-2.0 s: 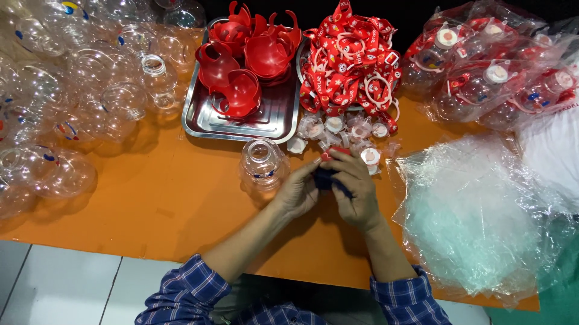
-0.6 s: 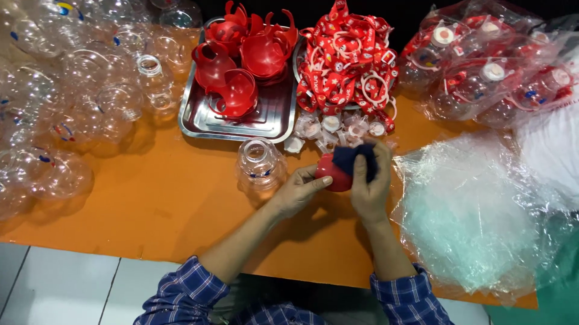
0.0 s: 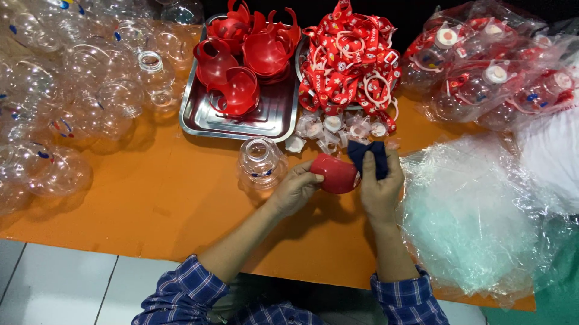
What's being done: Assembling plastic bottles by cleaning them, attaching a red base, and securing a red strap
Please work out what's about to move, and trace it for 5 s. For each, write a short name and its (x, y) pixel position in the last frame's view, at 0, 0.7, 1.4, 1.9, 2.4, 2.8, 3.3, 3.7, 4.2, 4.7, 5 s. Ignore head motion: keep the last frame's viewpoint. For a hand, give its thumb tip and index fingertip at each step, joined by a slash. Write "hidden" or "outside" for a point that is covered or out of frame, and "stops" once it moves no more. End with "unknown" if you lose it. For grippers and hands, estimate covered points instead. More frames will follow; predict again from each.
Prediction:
red plastic bottle base: (334, 173) (326, 161) (329, 164) (327, 162) (329, 165) (331, 167) (335, 176) (335, 165) (332, 162) (327, 162) (328, 165)
dark blue cloth: (367, 158) (339, 171) (370, 160) (339, 169) (336, 172) (328, 174) (347, 170) (324, 175) (329, 180) (341, 175) (351, 170)
left hand: (323, 178)/(330, 167) (311, 154)/(318, 146) (307, 152)/(320, 144) (307, 153)/(317, 145) (308, 160)/(316, 155) (304, 166)/(327, 160) (316, 181)/(341, 166) (296, 161)/(336, 158) (316, 155)/(323, 158) (311, 155)/(323, 155) (310, 153)/(322, 150)
right hand: (369, 153)/(368, 161) (337, 165)/(351, 164) (377, 156)/(368, 157) (339, 167)/(352, 167) (333, 169)/(347, 169) (322, 169)/(337, 163) (347, 164)/(349, 162) (314, 172)/(345, 147) (315, 183)/(351, 138) (336, 175)/(350, 143) (354, 169)/(365, 137)

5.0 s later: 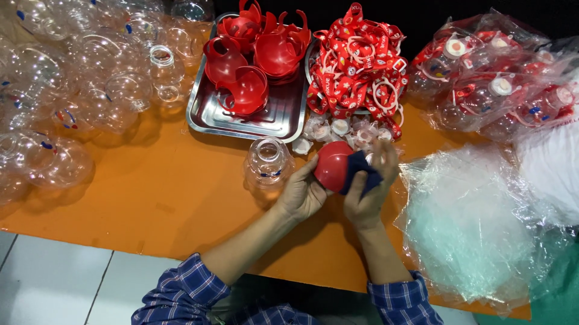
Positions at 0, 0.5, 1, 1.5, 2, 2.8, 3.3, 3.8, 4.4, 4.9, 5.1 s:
red plastic bottle base: (336, 167) (343, 170) (343, 192) (348, 176) (340, 164) (338, 165) (334, 167) (336, 174) (334, 176) stops
dark blue cloth: (360, 172) (336, 183) (361, 173) (374, 168) (343, 175) (373, 170) (353, 175) (376, 171) (376, 170) (346, 176) (347, 176)
left hand: (316, 154)/(329, 152) (316, 176)/(335, 188) (340, 203)/(350, 194) (335, 190)/(346, 175) (325, 166)/(335, 161) (316, 160)/(321, 155) (313, 161)/(319, 155) (309, 168)/(318, 165) stops
right hand: (362, 172)/(375, 141) (326, 183)/(338, 152) (362, 170)/(353, 184) (377, 159)/(374, 153) (340, 174)/(350, 144) (381, 166)/(389, 139) (352, 173)/(366, 143) (376, 158)/(360, 168) (380, 164)/(384, 148) (345, 174)/(346, 153) (348, 172)/(354, 150)

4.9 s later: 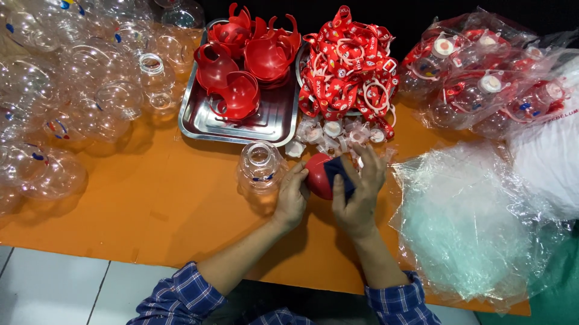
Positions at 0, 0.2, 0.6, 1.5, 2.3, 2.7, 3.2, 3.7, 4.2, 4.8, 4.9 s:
red plastic bottle base: (323, 175) (324, 175) (332, 179) (339, 179) (331, 164) (333, 164) (326, 168) (325, 167) (329, 180) stops
dark blue cloth: (339, 177) (340, 177) (344, 177) (353, 173) (337, 185) (319, 184) (359, 173) (338, 176) (363, 173) (354, 178) (353, 179)
left hand: (306, 171)/(313, 169) (304, 171)/(311, 171) (318, 180)/(328, 185) (327, 186)/(343, 182) (309, 166)/(314, 167) (309, 169)/(313, 166) (305, 166)/(315, 161) (303, 165)/(314, 158) (308, 175)/(321, 172) (316, 182)/(327, 185) (316, 184)/(327, 187)
right hand: (338, 174)/(338, 154) (341, 173)/(346, 151) (340, 173)/(343, 154) (353, 166)/(363, 145) (328, 178)/(327, 169) (313, 182)/(317, 163) (363, 166)/(370, 145) (336, 174)/(338, 153) (363, 163)/(368, 144) (353, 168)/(362, 150) (352, 169)/(362, 149)

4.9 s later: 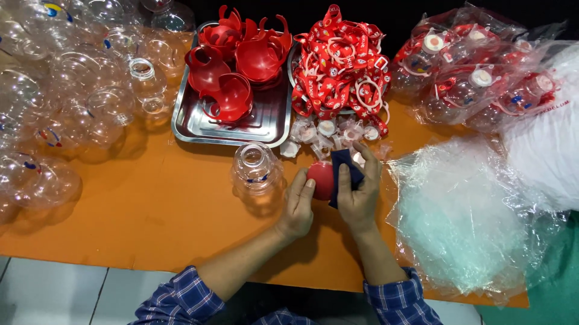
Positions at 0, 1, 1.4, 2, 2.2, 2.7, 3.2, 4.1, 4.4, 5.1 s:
red plastic bottle base: (325, 181) (329, 180) (321, 168) (321, 170) (318, 169) (317, 169) (324, 173) (319, 179) (322, 182) (318, 179)
dark blue cloth: (345, 175) (344, 171) (326, 176) (341, 170) (329, 175) (332, 175) (344, 175) (345, 178) (359, 172) (336, 177)
left hand: (310, 182)/(320, 185) (316, 182)/(329, 182) (301, 173)/(316, 159) (305, 168)/(312, 160) (303, 166)/(311, 159) (301, 167)/(310, 157) (307, 173)/(320, 169) (299, 171)/(309, 167) (300, 171)/(310, 168) (294, 173)/(303, 170)
right hand: (343, 165)/(353, 145) (341, 164)/(351, 144) (324, 174)/(325, 148) (339, 163)/(354, 136) (325, 170)/(336, 146) (330, 170)/(345, 142) (346, 167)/(358, 139) (346, 166)/(353, 139) (363, 159)/(364, 140) (334, 173)/(332, 151)

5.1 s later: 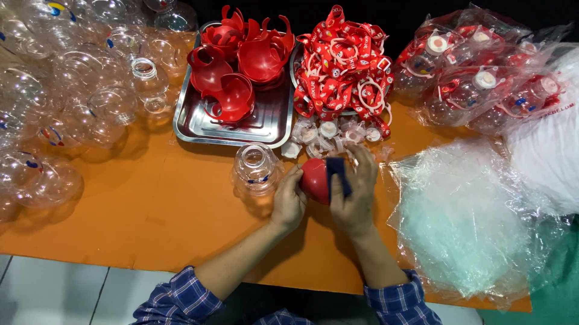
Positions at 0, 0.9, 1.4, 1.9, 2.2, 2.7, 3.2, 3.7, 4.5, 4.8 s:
dark blue cloth: (337, 178) (340, 177) (360, 167) (346, 172) (333, 176) (363, 170) (343, 182) (342, 179) (328, 184) (322, 180)
left hand: (295, 174)/(303, 171) (298, 170)/(300, 169) (294, 169)/(300, 168) (297, 169)/(303, 167) (294, 168)/(301, 167) (296, 172)/(299, 172) (293, 167)/(306, 169) (317, 177)/(312, 156) (301, 164)/(314, 169) (303, 168)/(310, 177)
right hand: (335, 174)/(333, 153) (338, 175)/(339, 151) (362, 163)/(370, 146) (345, 169)/(347, 156) (334, 178)/(329, 162) (369, 166)/(364, 159) (344, 175)/(341, 176) (353, 173)/(351, 169) (322, 188)/(322, 174) (319, 180)/(322, 172)

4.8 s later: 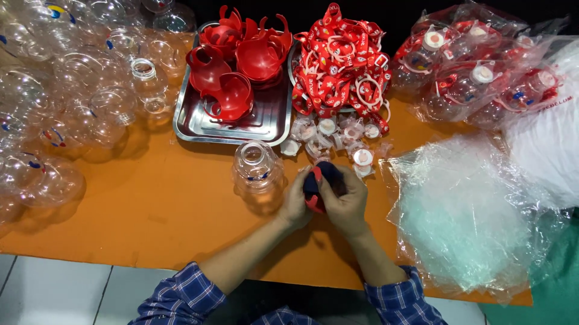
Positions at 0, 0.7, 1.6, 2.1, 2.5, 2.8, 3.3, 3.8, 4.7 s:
dark blue cloth: (323, 178) (308, 180) (311, 184) (313, 195) (313, 199) (310, 197) (314, 185) (319, 193) (315, 187)
left hand: (304, 167)/(311, 176) (306, 162)/(317, 174) (305, 161)/(318, 171) (306, 159)/(320, 167) (310, 157)/(320, 171) (305, 161)/(318, 170) (310, 159)/(325, 168) (304, 159)/(316, 165) (305, 160)/(316, 167)
right hand: (319, 177)/(323, 170) (312, 193)/(306, 187) (320, 197)/(313, 192) (311, 199)/(303, 187) (304, 204)/(302, 196) (303, 211)/(299, 205) (314, 186)/(307, 176) (314, 205)/(306, 200) (308, 192)/(302, 183)

